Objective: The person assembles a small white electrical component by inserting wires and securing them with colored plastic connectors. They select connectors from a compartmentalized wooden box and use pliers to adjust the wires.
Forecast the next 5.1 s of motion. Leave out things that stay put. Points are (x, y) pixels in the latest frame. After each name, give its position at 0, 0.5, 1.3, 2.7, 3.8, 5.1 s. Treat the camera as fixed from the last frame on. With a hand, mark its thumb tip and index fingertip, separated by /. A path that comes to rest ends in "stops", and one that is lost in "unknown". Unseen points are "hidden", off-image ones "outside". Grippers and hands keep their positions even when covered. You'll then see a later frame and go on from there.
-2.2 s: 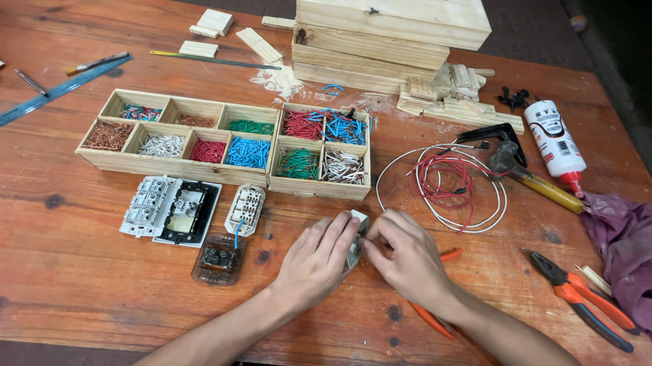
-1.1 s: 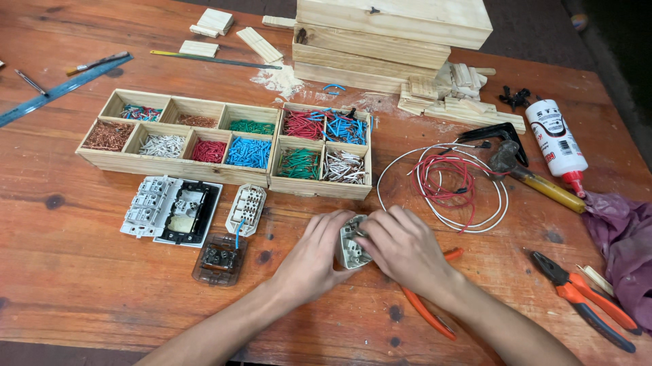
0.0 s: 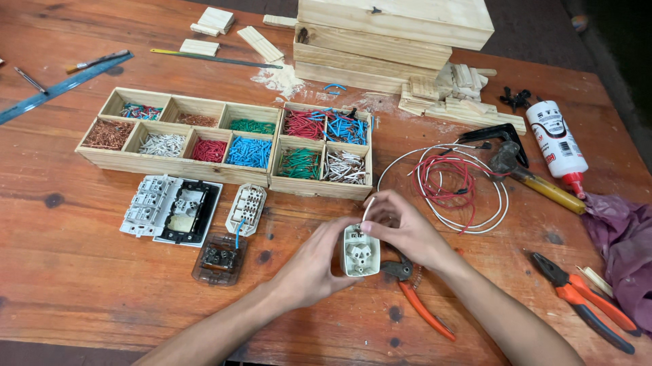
small white electrical socket housing: (361, 251) (359, 243) (354, 250) (353, 242) stops
short white wire: (367, 210) (372, 208) (374, 225) (364, 254) (347, 253) (350, 251)
left hand: (363, 279)/(360, 223) (363, 276)/(346, 216) (357, 279)/(353, 222) (352, 268)/(348, 218) (350, 267)/(342, 218) (356, 267)/(347, 222)
right hand: (363, 228)/(366, 208) (366, 216)/(360, 214) (376, 240)/(352, 233) (361, 238)/(364, 242) (355, 235)/(367, 227) (358, 229)/(360, 216)

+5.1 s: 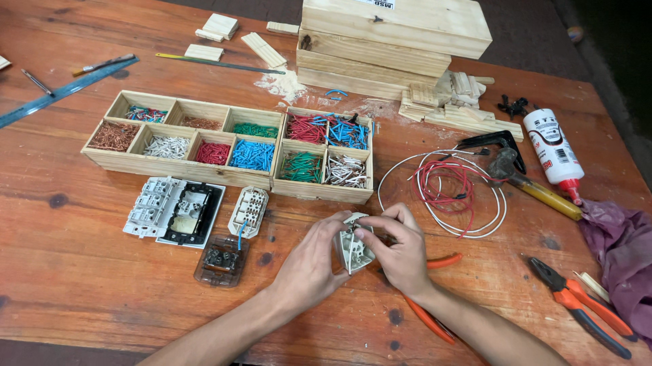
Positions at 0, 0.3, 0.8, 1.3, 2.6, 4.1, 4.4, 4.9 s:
small white electrical socket housing: (356, 244) (354, 243) (356, 249) (356, 248) (355, 245) (355, 247) (355, 248) (360, 259)
short white wire: (350, 253) (350, 253) (352, 258) (352, 257) (355, 237) (355, 256) (353, 257) (359, 270)
left hand: (356, 269)/(347, 224) (352, 267)/(344, 224) (356, 274)/(349, 224) (351, 270)/(347, 228) (360, 269)/(345, 228) (356, 273)/(343, 232) (357, 276)/(341, 230) (357, 291)/(346, 241)
right hand: (358, 231)/(360, 219) (359, 232)/(360, 221) (364, 234)/(351, 228) (362, 234)/(356, 230) (357, 231)/(365, 220) (357, 227)/(358, 226) (357, 237)/(358, 232) (364, 247)/(364, 245)

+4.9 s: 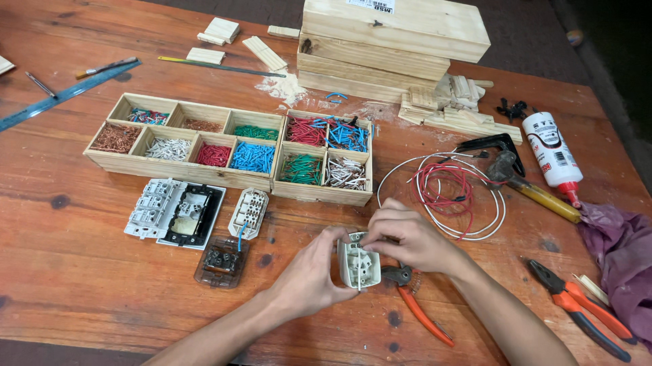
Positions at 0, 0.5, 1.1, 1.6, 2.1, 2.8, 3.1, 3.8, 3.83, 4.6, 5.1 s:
small white electrical socket housing: (360, 261) (356, 261) (357, 257) (356, 258) (359, 258) (361, 257) (362, 259) (357, 252) (357, 251) (348, 254) (350, 254)
short white wire: (359, 271) (345, 263) (351, 265) (354, 274) (364, 224) (367, 222) (366, 226) (361, 222) (362, 221) (339, 230) (343, 232)
left hand: (357, 292)/(347, 243) (357, 296)/(344, 236) (358, 293)/(342, 232) (357, 289)/(342, 233) (361, 292)/(343, 233) (364, 293)/(347, 235) (365, 293)/(347, 239) (360, 288)/(341, 227) (359, 287)/(342, 226) (353, 292)/(337, 226) (354, 264)/(341, 227)
right hand: (364, 249)/(364, 247) (357, 248)/(363, 242) (361, 252)/(362, 238) (360, 267)/(352, 254) (365, 224)/(366, 226) (365, 224)/(363, 226) (365, 223)/(362, 219) (363, 217)/(355, 215) (365, 215)/(356, 208) (365, 228)/(358, 224) (370, 223)/(365, 215)

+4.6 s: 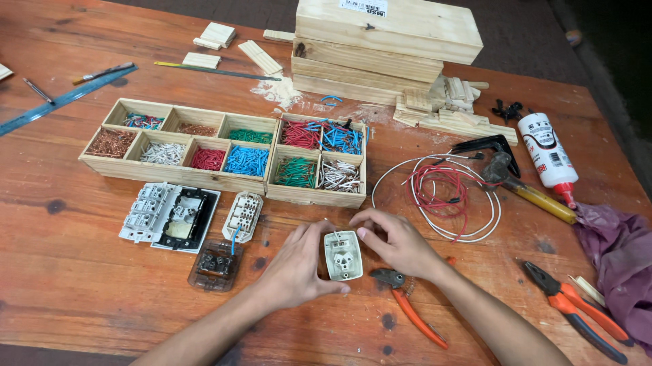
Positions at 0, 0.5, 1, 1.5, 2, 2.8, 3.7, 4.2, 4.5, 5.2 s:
left hand: (348, 294)/(332, 228) (348, 267)/(336, 229) (336, 224)/(331, 216) (331, 219)/(330, 220) stops
right hand: (360, 230)/(353, 226) (364, 225)/(359, 218) (356, 201)/(354, 200) (350, 157)/(350, 152) (335, 150)/(334, 150) (357, 131)/(353, 127) (370, 126)/(370, 125) (355, 134)/(355, 129) (341, 138)/(344, 137) (353, 111)/(354, 107)

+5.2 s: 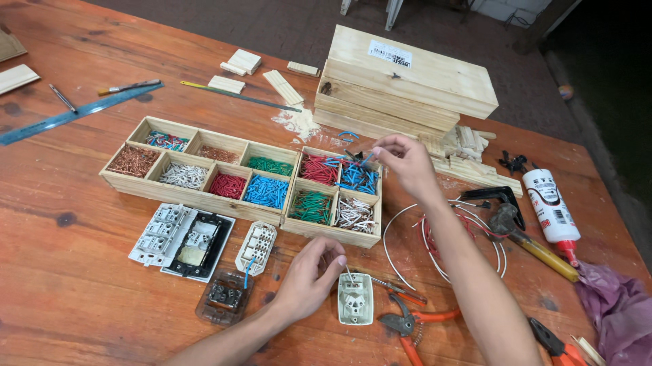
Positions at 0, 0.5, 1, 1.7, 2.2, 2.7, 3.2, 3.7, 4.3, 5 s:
short blue wire: (368, 160) (370, 164) (368, 172) hidden hidden hidden hidden hidden (354, 271) (356, 270)
left hand: (342, 257)/(341, 259) (344, 257)/(342, 259) (343, 257)/(343, 260) (343, 259)/(343, 260) (343, 260)/(342, 261) (343, 260)/(342, 261) (343, 261)/(342, 263) (343, 260)/(342, 262) (351, 267)/(353, 267) (351, 271)/(348, 273)
right hand: (373, 151)/(374, 147) (381, 151)/(383, 152) (372, 171)/(372, 171) (365, 173)/(367, 173) (369, 173)/(372, 176) (363, 181)/(365, 172) (368, 180)/(367, 174) (375, 176)/(381, 182) (369, 265)/(357, 273) (361, 274)/(363, 275)

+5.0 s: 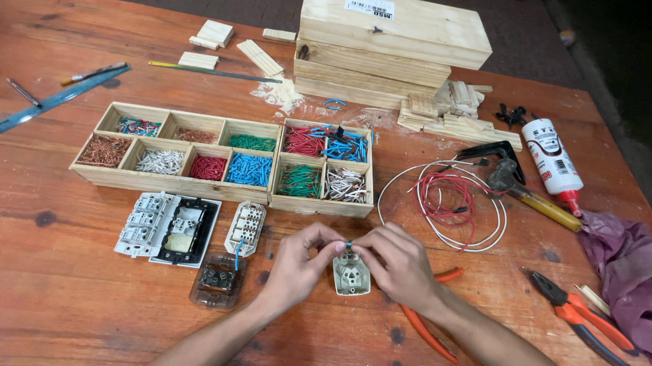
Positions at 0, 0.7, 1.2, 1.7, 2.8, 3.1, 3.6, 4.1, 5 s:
short blue wire: (348, 244) (349, 247) (349, 249) (350, 250) (346, 258) (343, 252) (350, 251) (360, 232) (355, 252)
left hand: (344, 245)/(341, 247) (342, 250)/(329, 239) (340, 242)/(333, 260) (344, 249)/(339, 258) (349, 263)/(342, 254) (349, 260)/(349, 234) (350, 261)/(343, 234) (347, 309)/(333, 240) (347, 294)/(341, 242)
right hand: (353, 247)/(356, 248) (358, 247)/(357, 262) (359, 254)/(362, 255) (358, 249)/(363, 258) (351, 263)/(350, 262) (349, 264)/(343, 259) (351, 264)/(343, 253) (357, 244)/(356, 242) (361, 250)/(356, 247)

